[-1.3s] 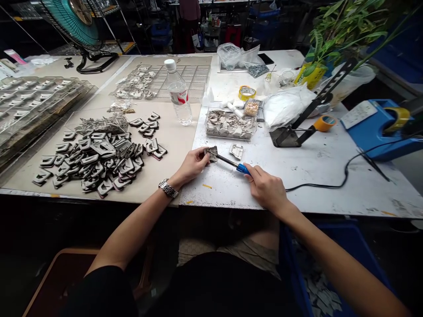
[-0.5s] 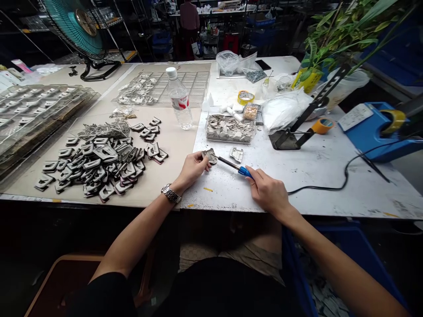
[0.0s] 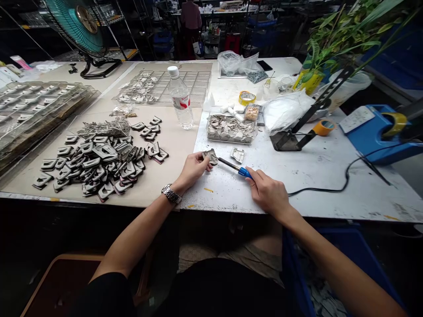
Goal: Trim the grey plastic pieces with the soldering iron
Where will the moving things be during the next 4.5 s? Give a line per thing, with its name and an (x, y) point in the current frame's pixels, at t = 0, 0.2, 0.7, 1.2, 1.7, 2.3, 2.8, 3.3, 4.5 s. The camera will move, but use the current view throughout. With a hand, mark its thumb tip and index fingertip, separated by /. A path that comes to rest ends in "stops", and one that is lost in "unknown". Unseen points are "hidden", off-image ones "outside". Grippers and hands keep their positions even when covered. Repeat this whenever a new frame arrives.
blue-handled soldering iron: (242, 171) (242, 171) (242, 171) (243, 173) (240, 174) (240, 174) (241, 175) (241, 174) (287, 159)
grey plastic buckle piece: (211, 157) (211, 157) (211, 157) (209, 155) (210, 155) (210, 155) (210, 155) (209, 155) (204, 151)
left hand: (213, 156)/(211, 162) (213, 155)/(211, 163) (213, 156)/(211, 163) (212, 154)/(211, 157) (212, 155)/(212, 154) (211, 155)/(212, 158) (211, 154)/(211, 158) (211, 155)/(211, 160) (207, 152)/(208, 154)
right hand: (249, 178)/(247, 168) (249, 178)/(247, 168) (249, 179)/(246, 167) (250, 180)/(247, 168) (249, 181)/(245, 169) (249, 181)/(245, 169) (249, 182)/(245, 169) (249, 182)/(245, 169) (286, 168)/(282, 161)

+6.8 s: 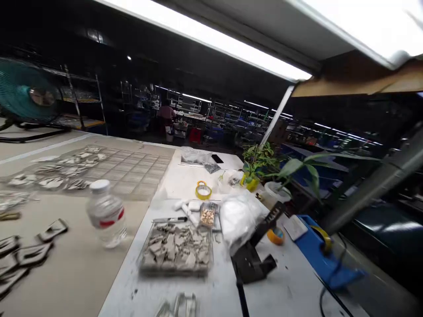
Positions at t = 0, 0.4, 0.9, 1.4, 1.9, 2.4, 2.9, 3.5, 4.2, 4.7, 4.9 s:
blue-handled soldering iron: (243, 302) (250, 287) outside outside outside outside (213, 275) (169, 218) (225, 238) (229, 245) (233, 241)
grey plastic buckle piece: outside outside outside outside outside outside (123, 307) (122, 306) (138, 291) (135, 302) (145, 290)
small grey insert piece: hidden hidden hidden hidden hidden hidden hidden hidden (199, 259) (208, 263) (210, 253)
right hand: (234, 292)/(232, 267) (247, 269)/(250, 251) outside unknown

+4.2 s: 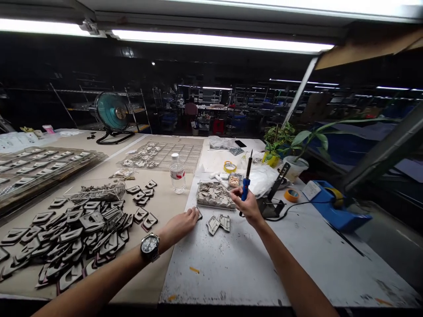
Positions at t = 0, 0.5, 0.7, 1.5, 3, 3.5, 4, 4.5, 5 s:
blue-handled soldering iron: (246, 183) (248, 187) (251, 186) (237, 189) (228, 196) (227, 194) (227, 194) (229, 193) (233, 190)
grey plastic buckle piece: (198, 214) (198, 218) (204, 207) (219, 207) (216, 207) (215, 206) (215, 205) (215, 206) (214, 210)
left hand: (185, 220)/(201, 214) (188, 217)/(194, 220) (209, 209)/(211, 208) (225, 202)/(222, 207) (222, 205)/(224, 205) (221, 204)/(220, 205) stops
right hand: (231, 195)/(239, 194) (235, 195)/(242, 196) (237, 193)/(238, 190) (227, 195)/(226, 197) (221, 200)/(225, 206) (219, 202)/(224, 205) (218, 203)/(224, 205) (218, 203)/(225, 204) (228, 195)/(227, 199)

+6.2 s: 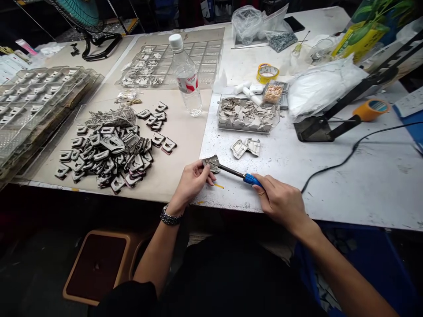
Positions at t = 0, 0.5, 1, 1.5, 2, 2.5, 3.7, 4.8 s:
left hand: (215, 163)/(214, 173) (215, 163)/(214, 173) (214, 161)/(213, 170) (212, 160)/(212, 168) (211, 162)/(213, 168) (210, 160)/(212, 164) stops

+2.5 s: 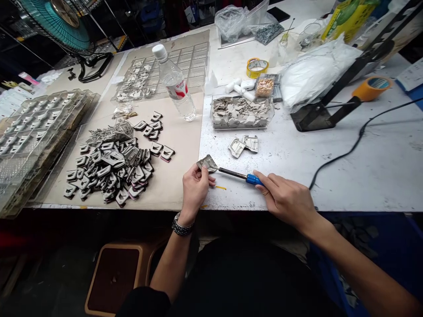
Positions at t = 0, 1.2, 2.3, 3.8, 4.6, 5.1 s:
blue-handled soldering iron: (250, 179) (249, 179) (250, 178) (275, 166) (270, 93) (232, 91)
grey plastic buckle piece: (208, 164) (208, 163) (207, 164) (237, 146) stops
grey plastic buckle piece: (167, 153) (167, 153) (167, 153) (166, 154) (182, 154) (194, 152)
left hand: (209, 163)/(212, 167) (209, 163)/(212, 167) (208, 163)/(212, 166) (179, 160)/(172, 151) (182, 164)/(186, 154) (190, 160)/(199, 151)
right hand: (260, 185)/(255, 172) (259, 186)/(255, 173) (261, 186)/(255, 173) (282, 177)/(279, 163) (262, 110)/(264, 119) (230, 110)/(234, 108)

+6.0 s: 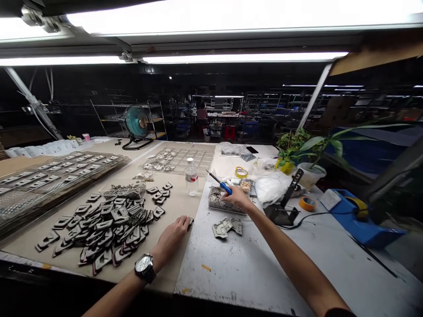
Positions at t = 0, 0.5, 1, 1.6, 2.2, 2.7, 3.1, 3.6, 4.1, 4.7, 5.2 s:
blue-handled soldering iron: (223, 186) (229, 182) (225, 182) (231, 179) (248, 195) (242, 199) (241, 201) stops
grey plastic buckle piece: (190, 222) (200, 208) (202, 203) (203, 203) (224, 208) (227, 212) stops
small grey insert piece: hidden hidden hidden hidden (241, 200) (232, 207) (232, 207) (231, 209) hidden hidden hidden
left hand: (177, 229)/(191, 221) (201, 207)/(202, 206) (204, 203)/(204, 201) (208, 203)/(208, 203) (232, 203)/(229, 209) (231, 208)/(230, 210) (232, 209)/(231, 213) (232, 209)/(230, 214) (233, 208)/(233, 213) (234, 210)/(233, 218) (234, 210)/(233, 217)
right hand: (220, 195)/(223, 195) (224, 193)/(226, 193) (222, 194)/(225, 193) (224, 193)/(230, 190) (241, 203)/(239, 201) (235, 205)/(237, 209) (234, 207)/(237, 210) (233, 207)/(235, 211) (233, 207)/(235, 211) (232, 208)/(236, 213) (232, 208)/(237, 215)

